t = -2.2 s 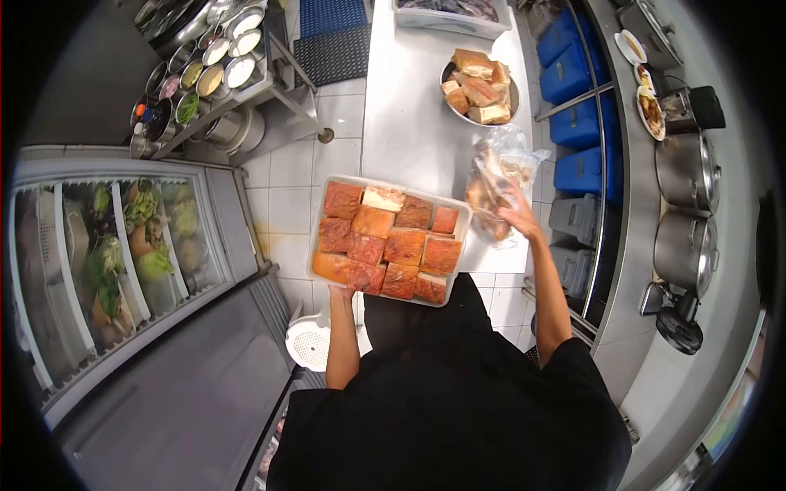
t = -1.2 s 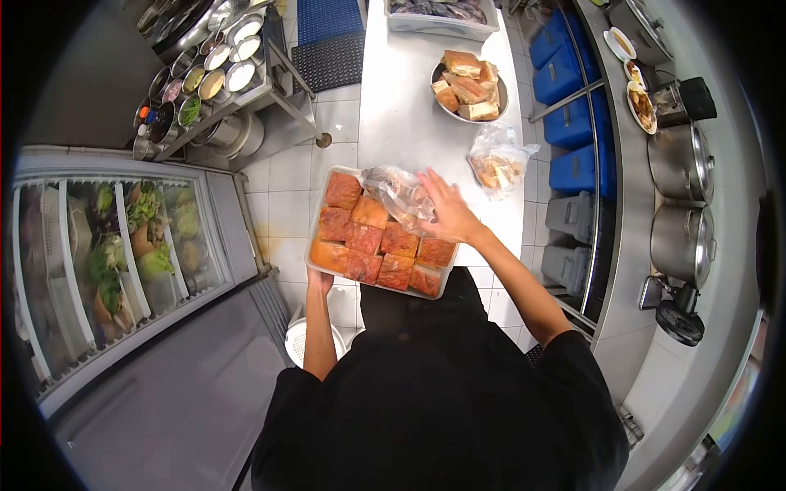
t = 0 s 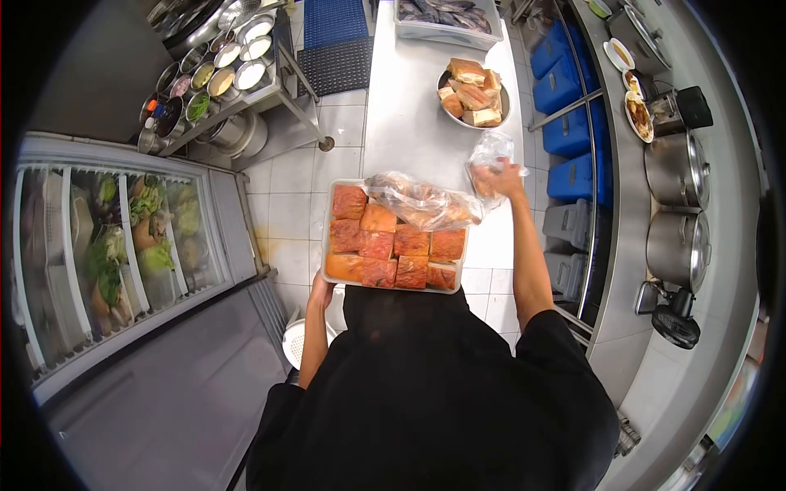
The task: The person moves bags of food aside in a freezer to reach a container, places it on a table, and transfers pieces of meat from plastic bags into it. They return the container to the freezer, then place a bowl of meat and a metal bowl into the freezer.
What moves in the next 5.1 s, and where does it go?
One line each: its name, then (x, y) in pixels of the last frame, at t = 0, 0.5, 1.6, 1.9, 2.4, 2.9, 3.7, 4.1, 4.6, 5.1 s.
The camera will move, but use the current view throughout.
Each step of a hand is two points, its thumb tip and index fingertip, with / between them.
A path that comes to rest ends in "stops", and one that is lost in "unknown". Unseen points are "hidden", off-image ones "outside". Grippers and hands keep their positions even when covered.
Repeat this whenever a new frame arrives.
large clear plastic bag: (424, 201) (424, 201) (424, 201) (424, 201) (424, 201) (419, 201) (411, 206) (415, 204) (416, 195) (372, 211)
small plastic bag of pale meat: (491, 168) (496, 170) (354, 253) (369, 250) (372, 245) (378, 250) (380, 252) (386, 257) stops
roast chicken half with charred skin: (400, 194) (400, 194) (400, 194) (400, 194) (400, 194) (398, 192) (393, 199) (397, 196) (399, 188) (347, 205)
left hand: (328, 260)/(339, 255) (296, 244)/(299, 235) (350, 240)/(348, 217) (363, 244)/(352, 222) (370, 258)/(368, 227) (334, 241)/(333, 224) (381, 229)/(401, 239) (393, 225)/(389, 211) (375, 177)/(373, 170) (338, 199)/(329, 190)
right hand: (481, 173)/(505, 156) (500, 158)/(507, 158) (361, 270)/(362, 251) (386, 250)/(400, 226) (391, 257)/(398, 236) (418, 232)/(419, 190) (414, 236)/(417, 193) (422, 233)/(416, 191) (425, 218)/(423, 180) (396, 235)/(399, 196)

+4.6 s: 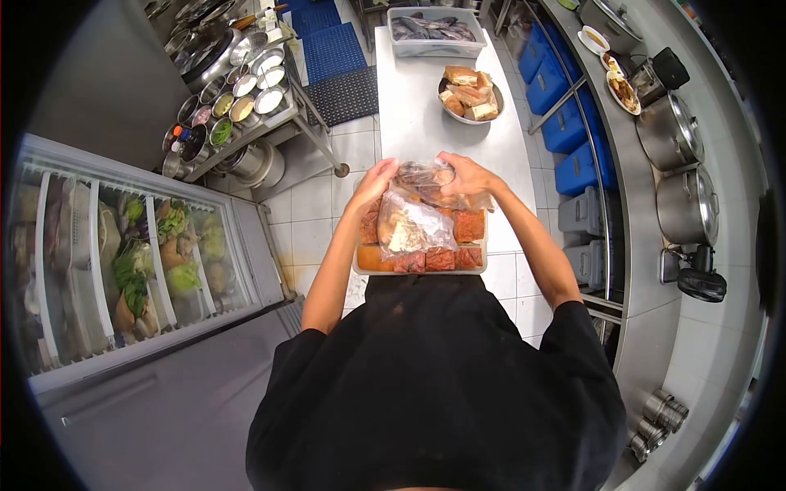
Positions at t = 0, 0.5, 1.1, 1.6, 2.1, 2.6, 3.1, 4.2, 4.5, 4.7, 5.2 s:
large clear plastic bag: (434, 183) (397, 197) (407, 191) (405, 183) (409, 184) (405, 183) (409, 181) (364, 178) (309, 182) (301, 182) (371, 181)
roast chicken half with charred skin: (418, 179) (374, 196) (382, 196) (381, 191) (379, 187) (388, 189) (385, 194) (356, 193) (326, 211) (322, 211) (366, 220)
left hand: (397, 162)/(394, 162) (366, 182)/(356, 182) (370, 191)/(358, 187) (409, 182)/(399, 159) (406, 172)/(403, 172) (394, 165)/(392, 165) (392, 163)/(390, 164) (359, 201)/(348, 177) (306, 200)/(323, 191) (296, 204)/(318, 191) (356, 203)/(372, 194)
right hand: (445, 192)/(438, 162) (422, 203)/(420, 172) (456, 178)/(455, 178) (430, 169)/(422, 160) (448, 192)/(442, 179) (432, 188)/(425, 175) (462, 191)/(457, 181) (467, 192)/(458, 179) (464, 195)/(454, 180) (454, 192)/(443, 175) (443, 165)/(436, 149)

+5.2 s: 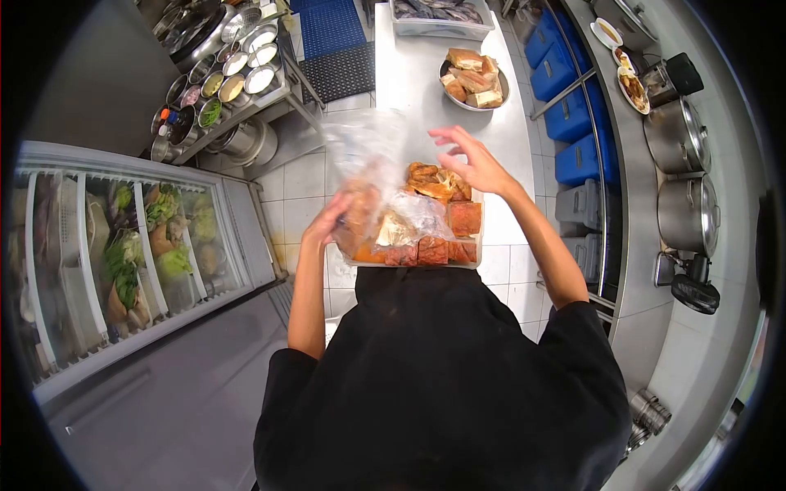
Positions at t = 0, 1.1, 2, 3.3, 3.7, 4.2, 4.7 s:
large clear plastic bag: (364, 172) (424, 247) (447, 231) (389, 198) (360, 205) (342, 211) (359, 207)
roast chicken half: (437, 183) (437, 183) (437, 183) (437, 183) (424, 178) (451, 160) (423, 164)
roast chicken half with charred skin: (357, 214) (397, 273) (424, 227) (360, 199) (362, 208) (389, 198) (409, 190)
left hand: (347, 196)/(364, 185) (426, 255)/(414, 222) (390, 206)/(392, 206) (348, 182)/(374, 166) (359, 193)/(360, 174) (402, 190)/(391, 172) (405, 172)/(422, 168)
right hand: (442, 161)/(435, 142) (432, 244)/(411, 219) (449, 239)/(433, 210) (430, 206)/(430, 180) (428, 193)/(433, 164) (454, 162)/(461, 140) (425, 178)/(432, 142)

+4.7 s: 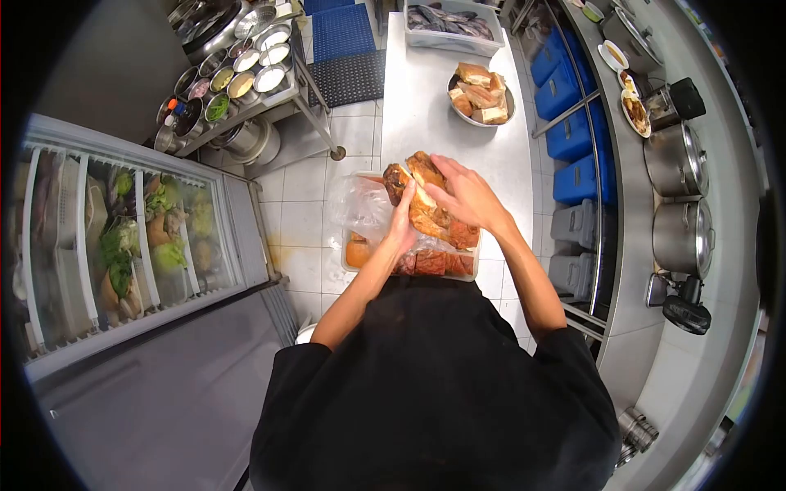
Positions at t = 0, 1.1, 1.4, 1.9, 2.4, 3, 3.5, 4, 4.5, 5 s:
large clear plastic bag: (362, 214) (338, 222) (302, 259) (326, 249) (327, 256) (327, 262) (350, 231) (484, 256) (485, 277) (482, 267)
small plastic bag of pale meat: (420, 245) (413, 219) (410, 219) (409, 223) (400, 226) (390, 227) (400, 233) (400, 233) (411, 232) (405, 251)
roast chicken half: (430, 176) (435, 192) (434, 189) (433, 189) (441, 189) (454, 192) stops
roast chicken half with charred skin: (413, 200) (430, 202) (425, 199) (425, 198) (432, 198) (441, 200) stops
left hand: (411, 182)/(427, 179) (388, 224)/(376, 204) (380, 229)/(364, 206) (397, 238)/(370, 211) (383, 241)/(361, 227) (383, 241)/(366, 229) (374, 219)/(382, 210) (364, 235)/(356, 220) (391, 242)/(380, 216) (345, 224)/(346, 239)
right hand: (430, 189)/(439, 154) (445, 211)/(430, 176) (442, 209)/(430, 176) (445, 203)/(438, 177) (453, 200)/(447, 173) (416, 241)/(420, 223) (392, 286)/(390, 231) (504, 240)/(504, 233) (437, 244)/(450, 230) (479, 232)/(477, 224)

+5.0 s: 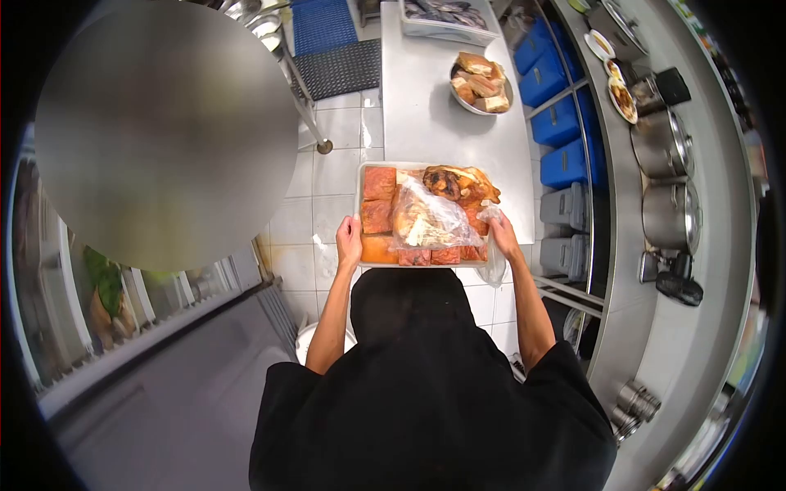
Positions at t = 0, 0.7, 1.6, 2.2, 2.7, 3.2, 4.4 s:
clear plastic container of pork slabs: (425, 216) (422, 247) (613, 376) hidden hidden hidden hidden
large clear plastic bag: (494, 252) (499, 236) (577, 196) hidden hidden hidden hidden
left hand: (356, 216)/(357, 231) (367, 279)/(381, 265) (646, 369)/(622, 424) unknown
right hand: (490, 218)/(486, 210) (488, 223)/(475, 208) (600, 156)/(570, 156) unknown

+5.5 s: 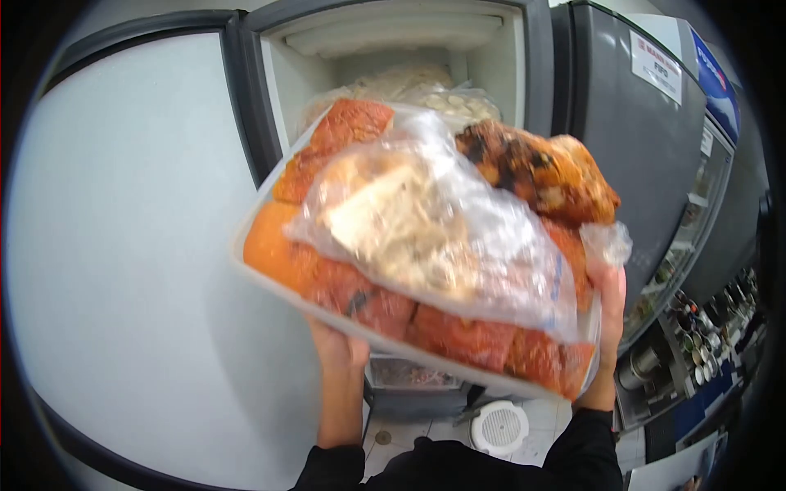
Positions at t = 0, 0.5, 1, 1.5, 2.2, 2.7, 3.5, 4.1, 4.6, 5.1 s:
clear plastic container of pork slabs: (424, 252) (529, 430) (554, 469) (556, 482) (591, 479) stops
large clear plastic bag: (604, 248) (641, 490) outside outside outside (596, 459) (598, 451) (609, 451) (600, 455) (598, 457)
small plastic bag of pale meat: (430, 227) (430, 227) (430, 227) (430, 227) (430, 227) (430, 227) (430, 227) (604, 484) (594, 490) (594, 489)
roast chicken half: (559, 166) (559, 166) (559, 166) (559, 166) (559, 166) (633, 481) (625, 485) stops
roast chicken half with charred skin: (522, 172) (522, 172) (522, 172) (522, 172) (522, 172) (624, 481) stops
left hand: (299, 293)/(328, 261) (438, 481)/(473, 450) (536, 452)/(554, 454) (538, 439)/(551, 447) (577, 432)/(572, 424) (604, 448)/(606, 446) (605, 441)/(605, 441) (613, 485)/(622, 475) (598, 490)/(613, 481) outside/(611, 482)
right hand: (599, 264)/(585, 250) outside/(655, 462) outside outside outside (629, 484)/(640, 478) outside/(633, 477) stops

